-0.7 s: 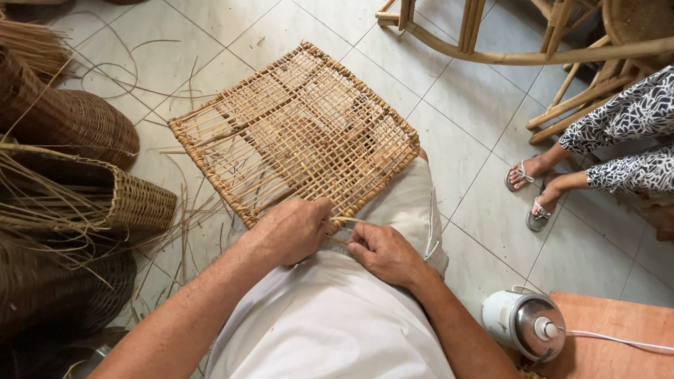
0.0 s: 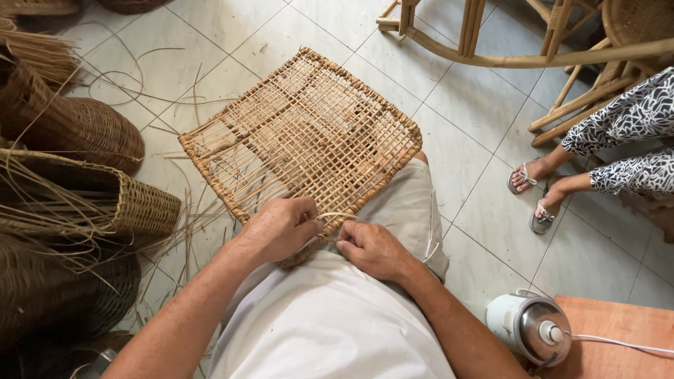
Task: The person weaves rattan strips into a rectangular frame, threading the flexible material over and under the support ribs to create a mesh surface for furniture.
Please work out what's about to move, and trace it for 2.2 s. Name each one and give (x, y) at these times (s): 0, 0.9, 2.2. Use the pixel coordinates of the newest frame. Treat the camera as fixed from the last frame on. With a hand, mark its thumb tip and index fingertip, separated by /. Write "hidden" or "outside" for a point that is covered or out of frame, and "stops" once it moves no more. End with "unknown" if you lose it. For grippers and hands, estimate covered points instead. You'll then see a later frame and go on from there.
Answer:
woven rattan frame panel: (300, 145) (296, 152) (290, 155)
thin rattan weaving strip: (333, 215) (332, 230) (206, 179)
left hand: (316, 229)/(312, 225) (304, 230)/(305, 230) (108, 109)/(119, 108)
right hand: (339, 246)/(341, 247) (343, 225)/(340, 209) (324, 243)/(331, 220)

